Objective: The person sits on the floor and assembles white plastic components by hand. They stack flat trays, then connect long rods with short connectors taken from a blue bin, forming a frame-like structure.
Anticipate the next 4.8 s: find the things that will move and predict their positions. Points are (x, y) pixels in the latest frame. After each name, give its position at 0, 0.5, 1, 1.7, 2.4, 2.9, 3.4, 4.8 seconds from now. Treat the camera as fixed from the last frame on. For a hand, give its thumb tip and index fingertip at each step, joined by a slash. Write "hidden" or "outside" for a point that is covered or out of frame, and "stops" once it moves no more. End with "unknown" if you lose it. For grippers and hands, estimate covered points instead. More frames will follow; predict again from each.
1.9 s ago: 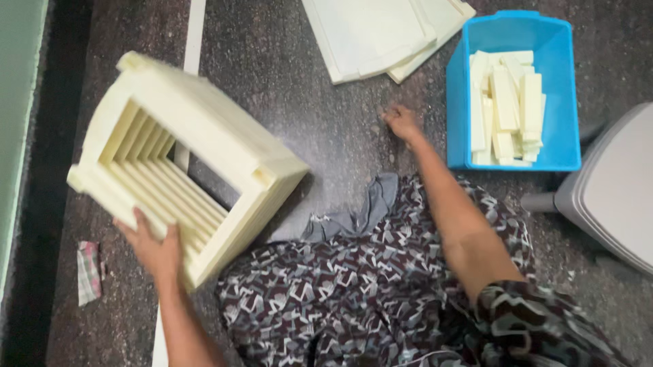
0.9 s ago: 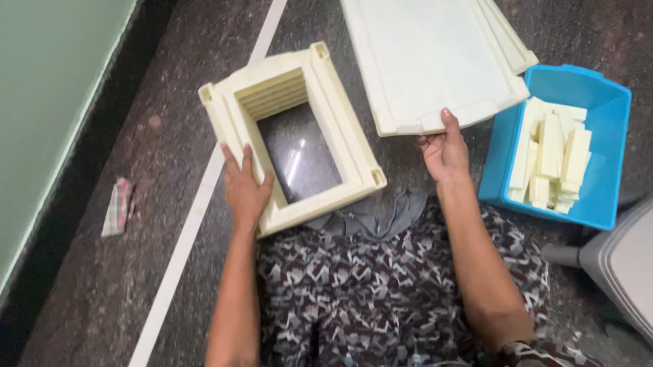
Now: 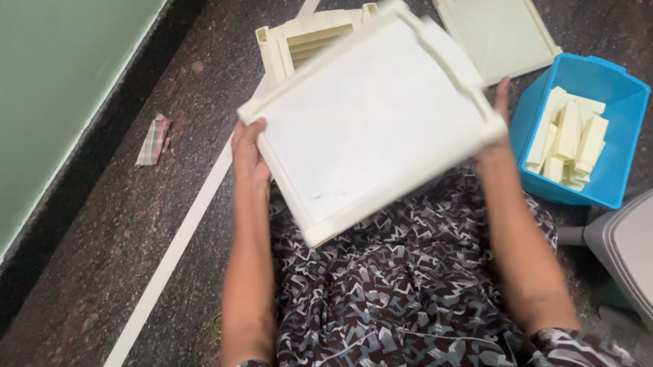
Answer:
stack of cream plastic frames: (306, 46) (306, 46) (306, 46) (306, 46) (306, 46) (306, 46) (306, 46) (384, 129)
white tray with cream rim: (369, 122) (336, 72) (347, 62) (331, 85) (340, 84) (336, 90) (330, 91) (417, 83)
left hand: (265, 120)/(258, 103) (296, 133)/(275, 129) (288, 117)/(297, 128) (282, 151)/(276, 144) (285, 147)/(284, 144) (282, 152)/(283, 154) (277, 152)/(264, 137) (311, 117)/(321, 75)
right hand: (509, 84)/(456, 82) (398, 103)/(407, 84) (418, 58)/(415, 51) (401, 92)/(401, 80) (405, 86)/(405, 74) (400, 88)/(399, 76) (395, 89)/(395, 76) (376, 132)/(367, 102)

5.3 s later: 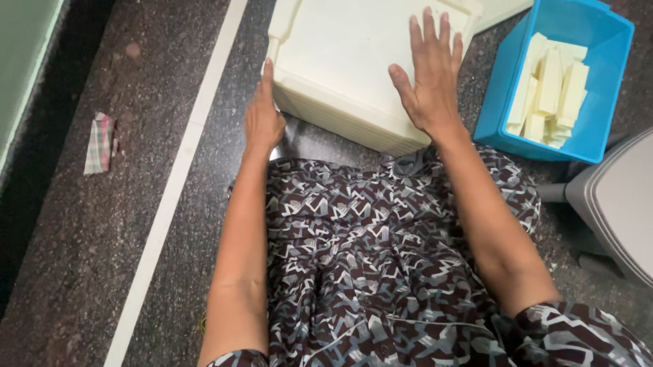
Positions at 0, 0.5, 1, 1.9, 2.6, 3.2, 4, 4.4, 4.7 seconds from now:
stack of cream plastic frames: (352, 117) (351, 122) (338, 102) (307, 127) (290, 112) (299, 113) (283, 94) (200, 110) (181, 110)
white tray with cream rim: (367, 46) (362, 53) (350, 44) (297, 65) (285, 82) (273, 67) (243, 48) (140, 89) (95, 92)
cream plastic tray: (500, 10) (500, 10) (500, 10) (500, 10) (500, 10) (500, 10) (500, 10) outside outside
left hand: (270, 112)/(266, 60) (291, 115)/(264, 79) (363, 114)/(319, 84) (328, 152)/(309, 121) (274, 134)/(228, 116) (233, 101)/(201, 74) (297, 121)/(297, 86) (210, 144)/(190, 119) (172, 142)/(142, 126)
right hand: (385, 74)/(408, 29) (390, 85)/(401, 58) (444, 26)/outside (378, 111)/(391, 85) (388, 19)/outside (379, 16)/(382, 33) (437, 93)/(451, 78) (417, 83)/(435, 56) (398, 75)/(408, 64)

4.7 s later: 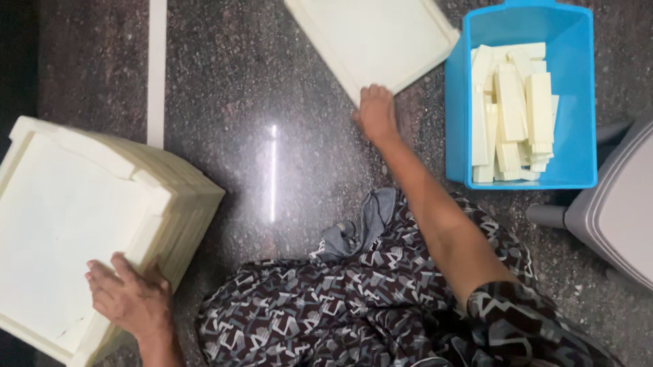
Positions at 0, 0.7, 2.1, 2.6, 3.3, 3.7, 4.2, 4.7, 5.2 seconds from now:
stack of cream plastic frames: (153, 234) (112, 303) (109, 328) stops
white tray with cream rim: (66, 240) (51, 277) (130, 197) (130, 197) hidden hidden hidden hidden hidden
cream plastic tray: (372, 36) (175, 165) (10, 299) (13, 303) outside (20, 324) (16, 317) (16, 314) (1, 361)
left hand: (156, 262)/(121, 262) (113, 301)/(92, 292) (66, 309)/outside (24, 352)/outside outside outside (37, 359)/outside (46, 363)/outside (280, 259)/(268, 235)
right hand: (359, 109)/(365, 96) (249, 110)/(247, 96) (373, 147)/(370, 135) (376, 142)/(373, 130) (375, 160)/(374, 144) (376, 161)/(373, 144) (384, 162)/(383, 145) (436, 134)/(466, 99) (460, 152)/(476, 128)

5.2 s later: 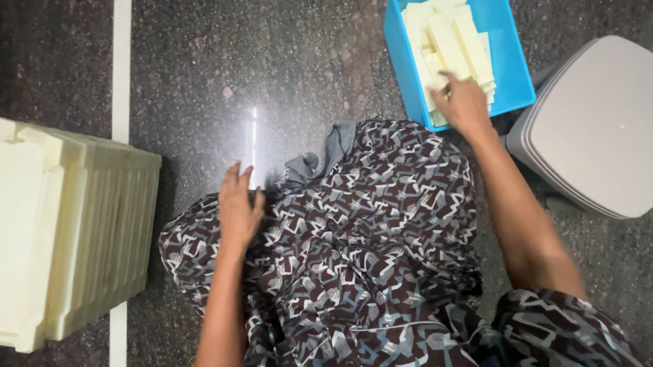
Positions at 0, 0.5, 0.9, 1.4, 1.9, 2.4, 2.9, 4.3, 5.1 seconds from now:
cream plastic rod piece: hidden hidden (291, 130) (305, 154) (306, 164) (302, 211) (288, 218) (268, 228) (259, 222)
cream plastic rod piece: hidden hidden (350, 117) (338, 69) (338, 82) (312, 117) (309, 127) (307, 153) (208, 138)
cream plastic rod piece: hidden hidden hidden hidden hidden hidden hidden (360, 62) (157, 64)
left hand: (259, 191)/(248, 168) (315, 174)/(310, 151) (310, 129)/(297, 116) (324, 177)/(300, 147) (315, 177)/(298, 147) (320, 169)/(301, 143) (304, 154)/(311, 158) (305, 171)/(300, 168) (220, 151)/(222, 143)
right hand: (427, 100)/(442, 80) (431, 76)/(462, 61) (343, 116)/(337, 113) (326, 78)/(330, 60) (323, 97)/(328, 86) (313, 135)/(314, 122) (448, 69)/(452, 57) (335, 104)/(335, 81) (460, 78)/(483, 57)

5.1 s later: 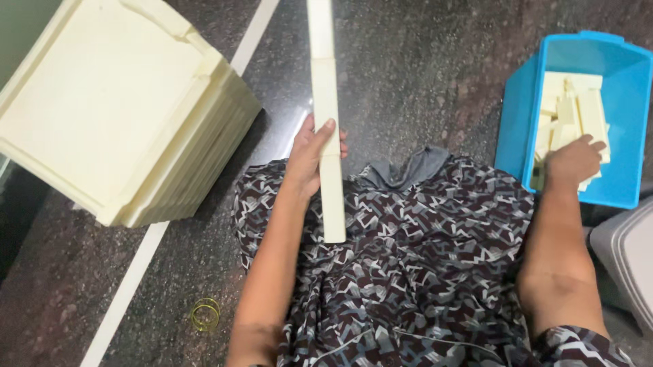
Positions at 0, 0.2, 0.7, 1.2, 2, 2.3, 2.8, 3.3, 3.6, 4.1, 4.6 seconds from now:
cream plastic rod piece: (333, 199) (320, 208) (296, 220) (275, 218) (229, 220) (221, 216) (222, 208) (277, 183) (323, 178) (322, 155) (363, 94)
cream plastic rod piece: (325, 107) (323, 117) (341, 149) (334, 181) (317, 184) (316, 185) (320, 188) (329, 126) (333, 94) (344, 106) (392, 55)
cream plastic rod piece: (320, 26) (325, 25) (403, 55) (414, 131) (404, 151) (401, 160) (407, 170) (402, 70) (353, 21) (372, 51) (429, 15)
cream plastic rod piece: hidden (590, 117) (584, 128) (493, 115) (482, 130) (479, 138) (480, 153) (437, 42) (414, 27) (389, 9) hidden
left hand: (332, 122)/(333, 116) (330, 134)/(330, 123) (338, 157)/(341, 159) (331, 181)/(335, 168) (322, 185)/(327, 174) (318, 188)/(322, 177) (321, 190)/(325, 179) (331, 133)/(329, 120) (336, 104)/(333, 93) (348, 117)/(349, 87) (351, 109)/(348, 89)
right hand: (554, 151)/(586, 140) (566, 145)/(579, 141) (568, 137)/(584, 140) (508, 113)/(500, 99) (501, 126)/(488, 116) (499, 134)/(485, 125) (494, 145)/(480, 137) (611, 82)/(619, 87) (511, 147)/(534, 159) (527, 153)/(551, 156) (574, 153)/(595, 131)

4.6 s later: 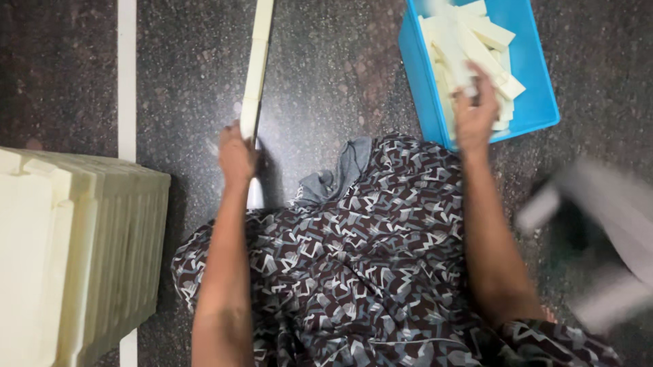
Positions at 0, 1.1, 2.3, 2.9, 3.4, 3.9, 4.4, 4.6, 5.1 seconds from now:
cream plastic rod piece: (248, 124) (223, 188) stops
cream plastic rod piece: (256, 71) (227, 131) stops
cream plastic rod piece: (264, 18) (217, 102) stops
cream plastic rod piece: (454, 46) (299, 166) (239, 180) (151, 185) (288, 146) (319, 168) (316, 178) (320, 180) (314, 180)
cream plastic rod piece: hidden (448, 16) (352, 168) (279, 183) (302, 238) (290, 253) (288, 258) stops
cream plastic rod piece: hidden hidden hidden hidden hidden (471, 51) (389, 93) (387, 94) (382, 101)
left hand: (251, 138)/(237, 120) (296, 165)/(300, 156) (249, 180)/(238, 158) (213, 180)/(210, 167) (287, 171)/(305, 174) (311, 192)/(319, 196) (309, 201)/(318, 202) (313, 204)/(317, 206) (306, 205)/(316, 205)
right hand: (461, 89)/(469, 59) (443, 43)/(440, 41) (319, 175)/(318, 165) (353, 203)/(346, 192) (431, 114)/(447, 104) (514, 31)/(511, 27) (440, 52)/(427, 50) (433, 56)/(423, 55) (427, 69)/(419, 54)

